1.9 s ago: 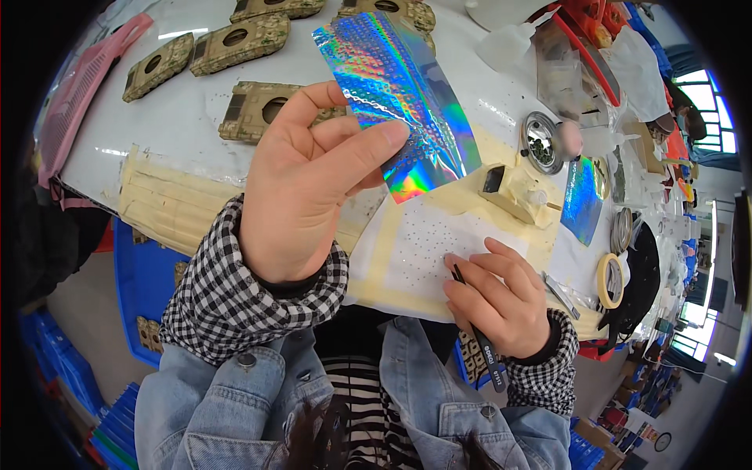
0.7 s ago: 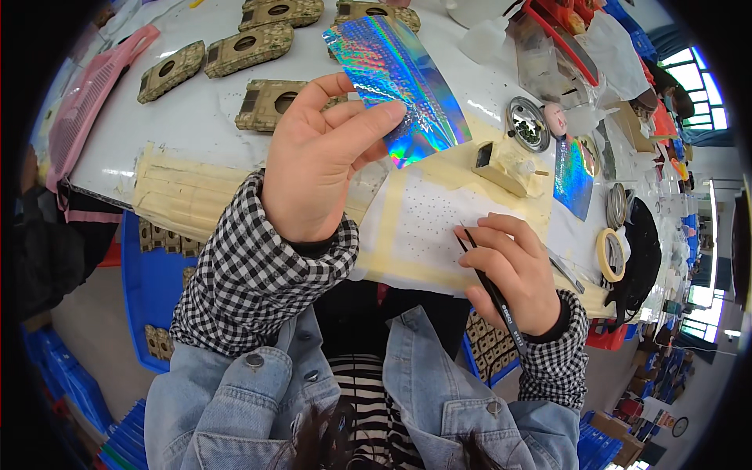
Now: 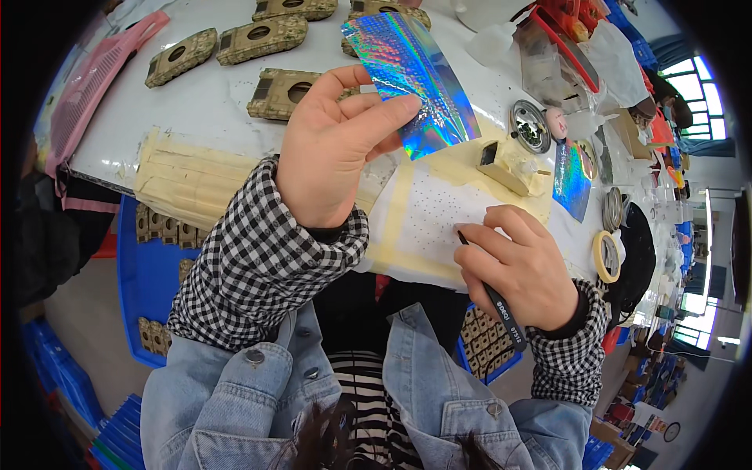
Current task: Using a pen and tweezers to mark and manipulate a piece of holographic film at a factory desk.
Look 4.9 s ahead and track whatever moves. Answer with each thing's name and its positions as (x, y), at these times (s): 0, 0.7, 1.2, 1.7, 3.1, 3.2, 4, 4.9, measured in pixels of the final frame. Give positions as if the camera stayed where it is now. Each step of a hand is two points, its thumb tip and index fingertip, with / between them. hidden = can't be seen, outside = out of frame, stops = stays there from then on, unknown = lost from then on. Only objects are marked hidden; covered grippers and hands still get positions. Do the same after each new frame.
holographic film sheet with dot pattern: (414, 82) (425, 89) (472, 126) (469, 88) (449, 93) (451, 93) (450, 94) (448, 102)
black tweezers: (495, 296) (563, 283) (555, 206) (577, 211) (532, 212) (532, 212) (534, 213) (537, 209)
left hand: (411, 101)/(383, 75) (418, 111)/(404, 82) (444, 164)/(450, 110) (465, 139)/(473, 101) (451, 125)/(455, 98) (452, 124)/(453, 96) (453, 126)/(447, 92) (451, 133)/(443, 98)
right hand: (473, 282)/(473, 259) (535, 309)/(515, 233) (493, 160)/(535, 163) (524, 262)/(554, 159) (470, 190)/(484, 144) (470, 190)/(484, 144) (474, 186)/(486, 142) (480, 177)/(487, 143)

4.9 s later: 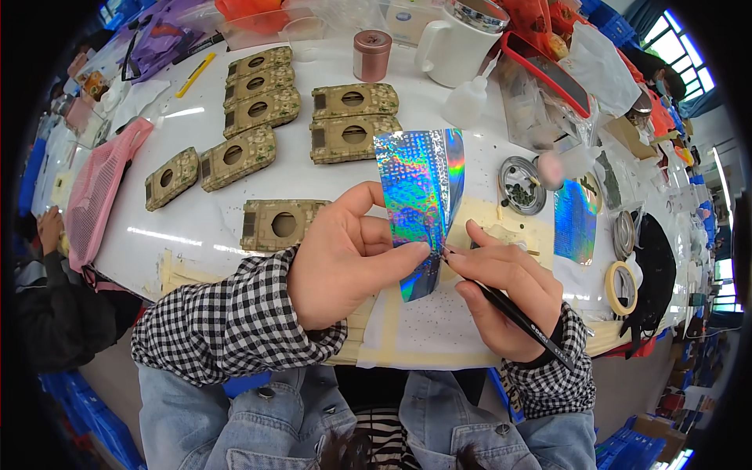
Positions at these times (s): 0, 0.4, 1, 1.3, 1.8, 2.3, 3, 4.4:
black tweezers: (512, 311) (513, 312) (513, 312) (512, 314) (512, 319) (505, 332) (510, 326) (517, 313)

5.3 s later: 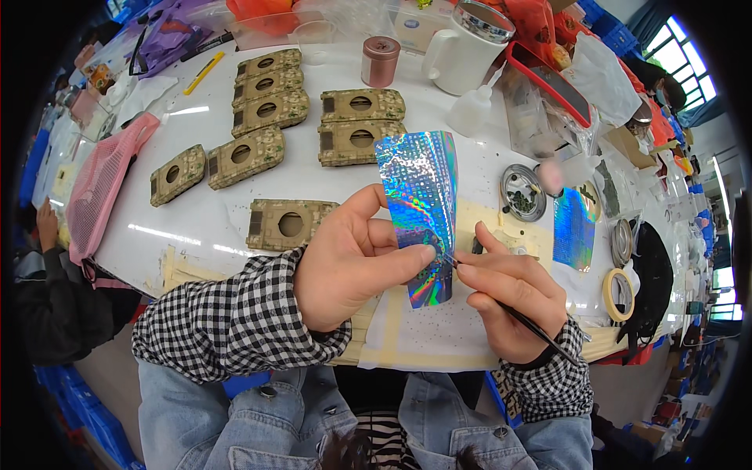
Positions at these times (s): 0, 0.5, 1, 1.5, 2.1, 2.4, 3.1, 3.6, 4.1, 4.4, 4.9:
holographic film sheet with dot pattern: (422, 215) (422, 216) (424, 217) (422, 217) (421, 217) (421, 218) (423, 219) (422, 218) (420, 218) (421, 215) (441, 203)
black tweezers: (517, 315) (521, 314) (523, 311) (521, 310) (526, 301) (520, 305) (520, 306) (519, 307) (520, 307) (520, 307) (520, 327)
right hand: (464, 298)/(460, 267) (466, 297)/(460, 269) (470, 292)/(463, 269) (468, 294)/(462, 271) (477, 289)/(468, 265) (469, 295)/(463, 267) unknown

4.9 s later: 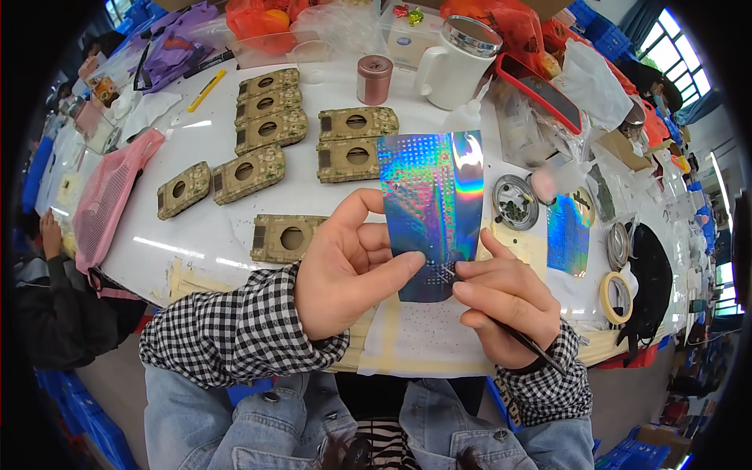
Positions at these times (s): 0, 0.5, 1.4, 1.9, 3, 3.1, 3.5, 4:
holographic film sheet with dot pattern: (430, 215) (430, 221) (434, 230) (433, 234) (434, 230) (437, 229) (438, 231) (412, 193)
black tweezers: (509, 330) (498, 334) (493, 341) (490, 341) (498, 349) (498, 346) (494, 344) (484, 358)
left hand: (415, 260)/(407, 207) (415, 264)/(409, 210) (420, 261)/(411, 213) (418, 262)/(409, 216) (417, 255)/(405, 211) (418, 258)/(405, 212) (420, 260)/(405, 210) (399, 212)/(383, 178)
right hand: (455, 317)/(452, 288) (447, 321)/(443, 294) (442, 325)/(437, 299) (439, 330)/(436, 300) (442, 344)/(435, 319) (442, 341)/(437, 315) (444, 332)/(439, 310) (436, 341)/(428, 319)

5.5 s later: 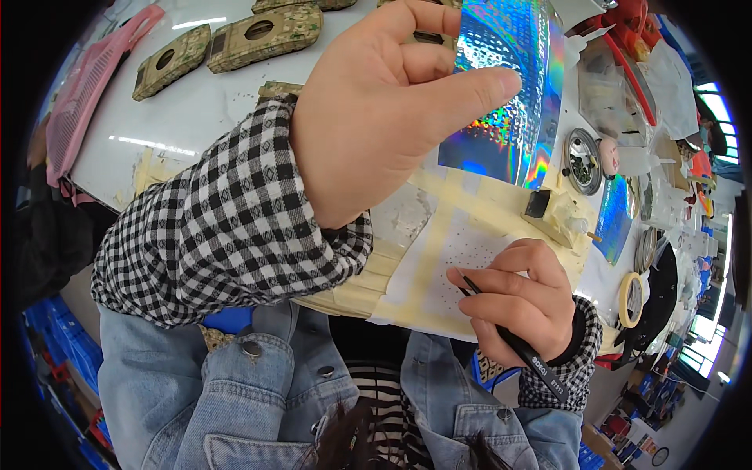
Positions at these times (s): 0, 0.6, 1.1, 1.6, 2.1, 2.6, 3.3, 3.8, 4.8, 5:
holographic film sheet with dot pattern: (505, 88) (505, 88) (505, 86) (453, 69) (411, 90) (425, 106) (425, 106) (425, 106) (423, 106) (453, 93)
black tweezers: (512, 340) (497, 338) (508, 332) (516, 325) (498, 323) (492, 330) (495, 332) (506, 332) (533, 329) (559, 331)
left hand: (522, 79)/(494, 41) (522, 72)/(498, 38) (502, 73)/(479, 41) (444, 75)/(438, 47) (394, 67)/(384, 30) (371, 278)/(386, 275) (389, 313)/(405, 322) (381, 309)/(395, 312) (355, 128)/(344, 120) (372, 104)/(364, 90)
right hand: (471, 322)/(474, 300) (471, 341)/(472, 307) (479, 344)/(478, 303) (492, 387)/(483, 298) (460, 324)/(482, 302) (450, 326)/(471, 311) (453, 327)/(478, 312) (460, 326)/(488, 313) (485, 312)/(519, 312) (507, 323)/(531, 301)

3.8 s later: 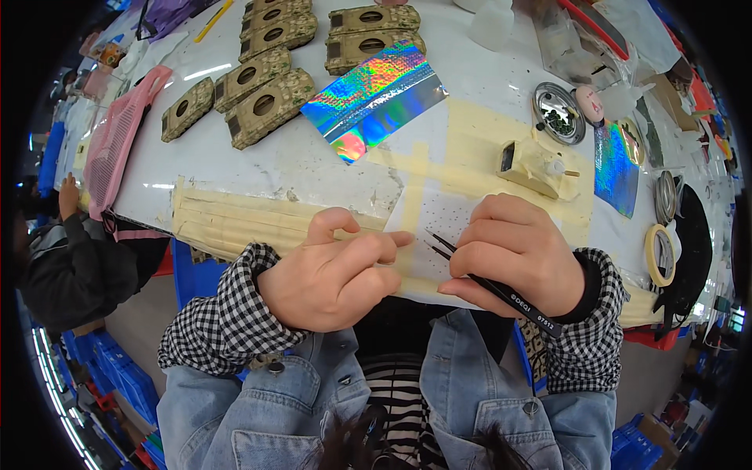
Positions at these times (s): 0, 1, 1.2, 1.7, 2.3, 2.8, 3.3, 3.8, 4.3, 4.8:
holographic film sheet with dot pattern: (375, 100) (375, 101) (386, 82) (556, 69) (487, 111) (507, 113) (494, 133) (479, 145) (473, 134) (485, 165)
black tweezers: (497, 288) (521, 277) (543, 272) (675, 172) (628, 165) (618, 209) (600, 213) (594, 220) (599, 207) (593, 179)
left hand: (378, 282)/(385, 278) (333, 133)/(329, 130) (336, 110)/(332, 102) (450, 32)/(434, 10) (476, 105)/(486, 88) (442, 121)/(474, 102) (446, 158)/(469, 150) (474, 168)/(492, 117) (463, 153)/(462, 118) (478, 137)/(487, 136)
right hand: (449, 287)/(472, 269) (466, 267)/(496, 259) (480, 268)/(499, 241) (605, 106)/(653, 119) (554, 125)/(597, 131) (541, 156)/(594, 171) (517, 173)/(576, 179) (514, 181)/(569, 195) (519, 168)/(570, 170) (529, 156)/(562, 152)

